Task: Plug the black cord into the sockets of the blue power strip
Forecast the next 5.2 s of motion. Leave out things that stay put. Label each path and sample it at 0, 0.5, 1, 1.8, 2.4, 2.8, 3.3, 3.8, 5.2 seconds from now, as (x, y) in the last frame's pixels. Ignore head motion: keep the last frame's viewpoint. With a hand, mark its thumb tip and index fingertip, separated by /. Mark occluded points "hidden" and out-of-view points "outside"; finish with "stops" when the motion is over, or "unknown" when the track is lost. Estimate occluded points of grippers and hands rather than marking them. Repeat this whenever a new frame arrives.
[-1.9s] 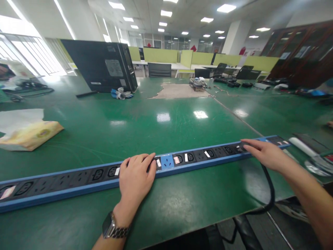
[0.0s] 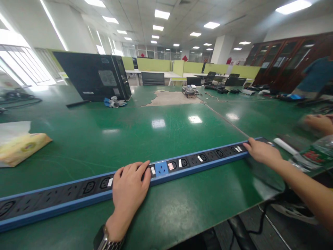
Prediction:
black power cord with plug: (286, 186) (294, 162) (260, 182) (219, 184) (210, 181) (210, 182) (174, 203) (127, 209) (118, 220)
left hand: (148, 170)/(149, 162) (148, 169)/(149, 163) (148, 170)/(149, 162) (148, 168)/(149, 162) (200, 158)/(203, 167) (196, 140)/(204, 155) (164, 165)/(167, 183) (108, 160)/(120, 178) (115, 164)/(123, 182)
right hand: (244, 143)/(248, 146) (254, 126)/(258, 133) (225, 146)/(231, 149) (192, 153)/(195, 155) (194, 144)/(195, 147) unknown

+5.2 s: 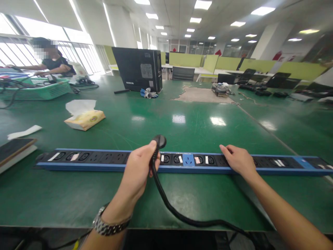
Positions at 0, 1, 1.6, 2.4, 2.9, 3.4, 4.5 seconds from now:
black power cord with plug: (159, 186) (195, 185) (273, 188) (247, 192) (247, 185) (246, 184) (285, 181)
left hand: (159, 142)/(162, 159) (182, 153)/(179, 164) (172, 152)/(172, 151) stops
right hand: (221, 146)/(224, 155) (196, 155)/(199, 151) (237, 147)/(237, 148) (221, 154)/(226, 157) (220, 153)/(225, 156) (221, 152)/(224, 155) (261, 138)/(259, 136)

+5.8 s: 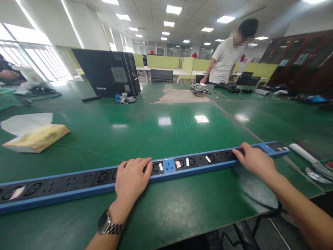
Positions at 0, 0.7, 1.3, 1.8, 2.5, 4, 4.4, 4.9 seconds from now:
black power cord with plug: (276, 207) (303, 182) (304, 193) (306, 179) (273, 188) (226, 187) (225, 189) (224, 192)
left hand: (152, 163)/(152, 160) (151, 163)/(151, 161) (151, 163)/(151, 160) (151, 163)/(151, 161) (151, 163)/(151, 161) (151, 163)/(151, 159) (198, 183)/(202, 183) (210, 163)/(215, 170)
right hand: (234, 149)/(240, 152) (261, 143)/(265, 146) (258, 143)/(264, 145) (263, 135)/(268, 137) (236, 149)/(242, 152) (197, 151)/(203, 152) (199, 152)/(205, 153) (196, 148)/(204, 155)

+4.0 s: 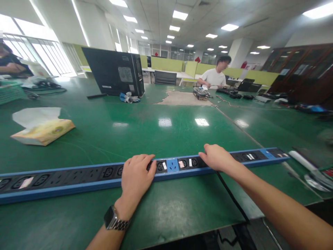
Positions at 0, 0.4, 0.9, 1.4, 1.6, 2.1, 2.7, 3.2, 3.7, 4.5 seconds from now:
black power cord with plug: (227, 189) (226, 191) (226, 192) (203, 184) (176, 200) (184, 202) (129, 210) (135, 205) (195, 194) (199, 200)
left hand: (156, 161)/(156, 157) (201, 183)/(205, 183) (213, 164)/(217, 171) (194, 145)/(198, 159) (173, 160)/(175, 177) (179, 164)/(176, 185) (131, 165)/(126, 187) (136, 166)/(129, 188) (176, 186)/(176, 174) (153, 179)/(150, 159)
right hand: (200, 152)/(205, 154) (202, 153)/(207, 155) (200, 149)/(206, 157) (203, 150)/(207, 159) (203, 150)/(207, 159) (203, 150)/(208, 159) (203, 150)/(208, 159) (203, 150)/(207, 159) (170, 154)/(170, 152) (173, 159)/(176, 159)

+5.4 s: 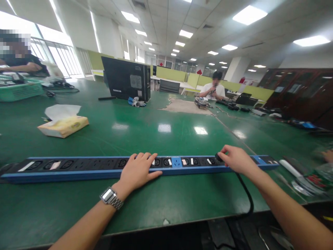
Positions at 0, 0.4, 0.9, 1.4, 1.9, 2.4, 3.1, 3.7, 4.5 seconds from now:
black power cord with plug: (245, 186) (227, 188) (226, 189) (269, 186) (262, 187) (285, 185) (288, 181) (262, 181) (216, 184)
right hand: (221, 151)/(223, 155) (205, 154)/(207, 156) (207, 154)/(208, 157) (244, 154)/(248, 159) (236, 154)/(238, 158) (258, 155)/(260, 157) (253, 149)/(256, 153) (230, 148)/(232, 152) (192, 151)/(194, 154)

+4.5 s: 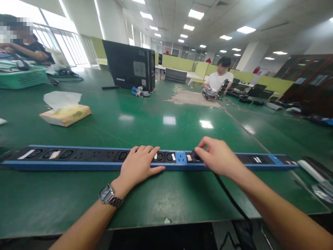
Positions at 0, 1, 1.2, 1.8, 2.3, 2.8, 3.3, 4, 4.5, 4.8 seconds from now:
black power cord with plug: (224, 187) (195, 173) (149, 192) (149, 196) (156, 185) (193, 191) (197, 192) (243, 192) (256, 188) (278, 194)
left hand: (163, 168)/(160, 151) (182, 130)/(187, 144) (144, 147)/(146, 162) (147, 154)/(144, 175) (147, 148)/(149, 166) (185, 156)/(183, 176) (171, 146)/(169, 149) (173, 152)/(168, 154) stops
right hand: (197, 149)/(199, 153) (190, 148)/(193, 154) (189, 148)/(192, 153) (190, 148)/(193, 154) (190, 146)/(193, 154) (191, 145)/(194, 153) (179, 157)/(182, 156) (214, 157)/(213, 156) (234, 150)/(232, 146) (251, 158)/(250, 156)

